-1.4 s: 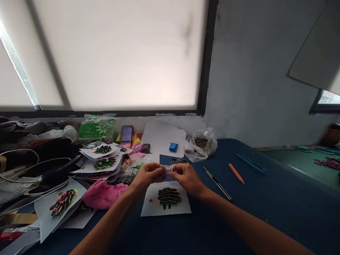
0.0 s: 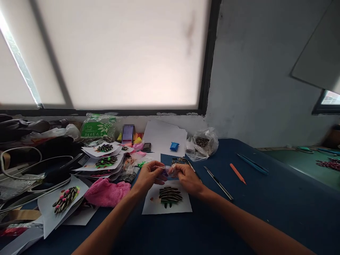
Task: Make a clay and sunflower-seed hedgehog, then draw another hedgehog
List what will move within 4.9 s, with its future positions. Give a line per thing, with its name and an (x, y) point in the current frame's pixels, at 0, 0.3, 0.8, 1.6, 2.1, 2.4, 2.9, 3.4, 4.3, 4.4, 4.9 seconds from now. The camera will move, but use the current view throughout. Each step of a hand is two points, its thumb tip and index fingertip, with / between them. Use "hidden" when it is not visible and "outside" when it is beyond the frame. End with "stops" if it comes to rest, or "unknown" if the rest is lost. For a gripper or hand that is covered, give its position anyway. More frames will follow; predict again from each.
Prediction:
small clear bag of purple clay: (167, 172) (167, 172) (168, 171) (168, 169) (170, 166) (169, 166) (170, 164) (167, 167) (167, 169) stops
left hand: (168, 167)/(163, 167) (169, 170)/(164, 168) (170, 166)/(166, 171) (170, 167)/(166, 165) (170, 166)/(170, 169) (171, 168)/(170, 169) (174, 161)/(172, 165) (172, 165)/(168, 169) (173, 168)/(169, 169) (173, 169)/(169, 169) (171, 169)/(166, 168)
right hand: (175, 171)/(167, 175) (174, 173)/(167, 176) (169, 169)/(170, 176) (169, 171)/(168, 176) (169, 167)/(169, 173) (170, 167)/(168, 171) (173, 167)/(170, 166) (171, 169)/(167, 167) (172, 170)/(169, 172) (172, 170)/(170, 173) (173, 169)/(173, 171)

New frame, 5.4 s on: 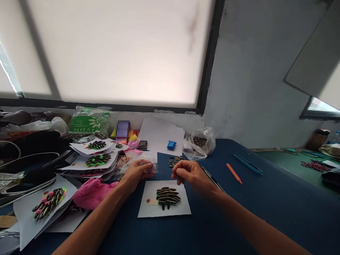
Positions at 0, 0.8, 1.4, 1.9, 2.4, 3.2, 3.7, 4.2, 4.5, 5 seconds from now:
right hand: (175, 170)/(173, 173) (171, 167)/(172, 177) (171, 170)/(171, 176) (170, 174)/(169, 179) (167, 173)/(175, 180) (164, 186)/(162, 189) (164, 185)/(161, 190) (165, 187)/(160, 189) (165, 186)/(161, 190) (166, 180)/(166, 183)

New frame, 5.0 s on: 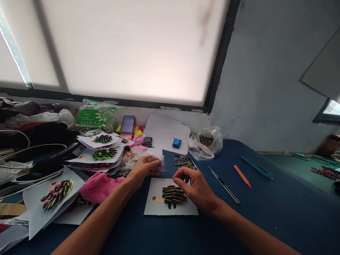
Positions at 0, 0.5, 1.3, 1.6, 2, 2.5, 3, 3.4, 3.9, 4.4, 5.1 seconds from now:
small clear bag of purple clay: (159, 165) (159, 165) (160, 165) (160, 165) (159, 165) (162, 165) (175, 170) (177, 168) (176, 168) (176, 168) (164, 159)
left hand: (165, 160)/(159, 162) (165, 160)/(159, 162) (166, 160)/(160, 161) (166, 160)/(159, 162) (165, 160)/(159, 162) (167, 160)/(163, 162) (181, 165)/(177, 170) (181, 166)/(178, 165) (181, 168)/(177, 168) (184, 168)/(180, 173) (171, 158)/(165, 157)
right hand: (174, 179)/(173, 182) (170, 183)/(171, 188) (173, 180)/(167, 182) (181, 184)/(167, 184) (181, 185)/(169, 191) (176, 179)/(171, 181) (179, 169)/(178, 174) (183, 169)/(182, 170) (178, 173)/(175, 171) (182, 171)/(178, 170) (186, 167)/(182, 166)

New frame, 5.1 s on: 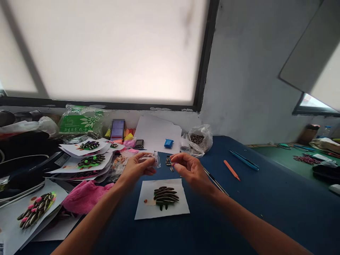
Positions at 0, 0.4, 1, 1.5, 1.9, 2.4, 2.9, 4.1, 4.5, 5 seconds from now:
small clear bag of purple clay: (154, 160) (148, 166) (147, 167) (148, 168) (148, 168) (147, 165) (148, 164) (151, 163) stops
left hand: (160, 159)/(156, 158) (151, 160)/(148, 160) (149, 163)/(146, 168) (149, 163)/(144, 169) (150, 163)/(145, 169) (150, 161)/(146, 165) (151, 159)/(147, 164) (153, 159)/(150, 164) stops
right hand: (175, 166)/(171, 165) (170, 167)/(169, 172) (168, 177)/(168, 178) (165, 179)/(167, 181) (163, 180)/(168, 183) (166, 178)/(166, 185) (165, 177)/(171, 187) (166, 194)/(162, 194) (165, 194)/(164, 195) (165, 190)/(162, 192)

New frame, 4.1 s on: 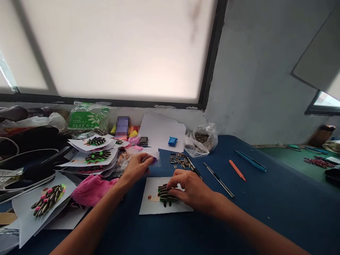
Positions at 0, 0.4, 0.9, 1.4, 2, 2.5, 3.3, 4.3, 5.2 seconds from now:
small clear bag of purple clay: (155, 160) (155, 160) (155, 161) (155, 161) (155, 161) (155, 161) (155, 161) (169, 165) (171, 169)
left hand: (157, 157)/(154, 162) (157, 157)/(154, 162) (157, 158)/(155, 162) (157, 158)/(155, 162) (158, 158)/(155, 163) (158, 158)/(155, 162) (158, 158)/(155, 162) (172, 162)/(169, 170) (175, 163)/(170, 169)
right hand: (170, 192)/(166, 191) (169, 191)/(168, 193) (169, 188)/(166, 189) (168, 190)/(167, 193) (169, 191)/(167, 194) (168, 188)/(167, 191) (169, 189)/(167, 193) (174, 167)/(174, 168) (175, 167)/(168, 163)

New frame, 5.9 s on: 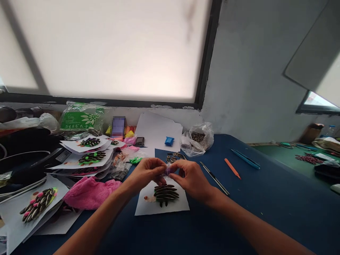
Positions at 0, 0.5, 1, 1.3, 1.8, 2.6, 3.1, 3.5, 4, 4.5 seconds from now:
small clear bag of purple clay: (167, 169) (168, 167) (169, 168) (160, 162) (145, 162) (141, 156) stops
left hand: (172, 166)/(167, 170) (172, 166)/(166, 169) (173, 170)/(166, 170) (163, 164)/(157, 159) (142, 158)/(143, 151) (177, 167)/(176, 175) (176, 164)/(181, 173) (175, 159)/(183, 172) (175, 168)/(173, 172) (175, 164)/(173, 173)
right hand: (170, 174)/(167, 173) (171, 170)/(167, 171) (170, 172)/(167, 174) (177, 165)/(173, 165) (171, 168)/(169, 170) (167, 170)/(172, 167) (164, 174)/(167, 163) (165, 173)/(166, 163) (168, 170)/(168, 165) (170, 169)/(166, 170)

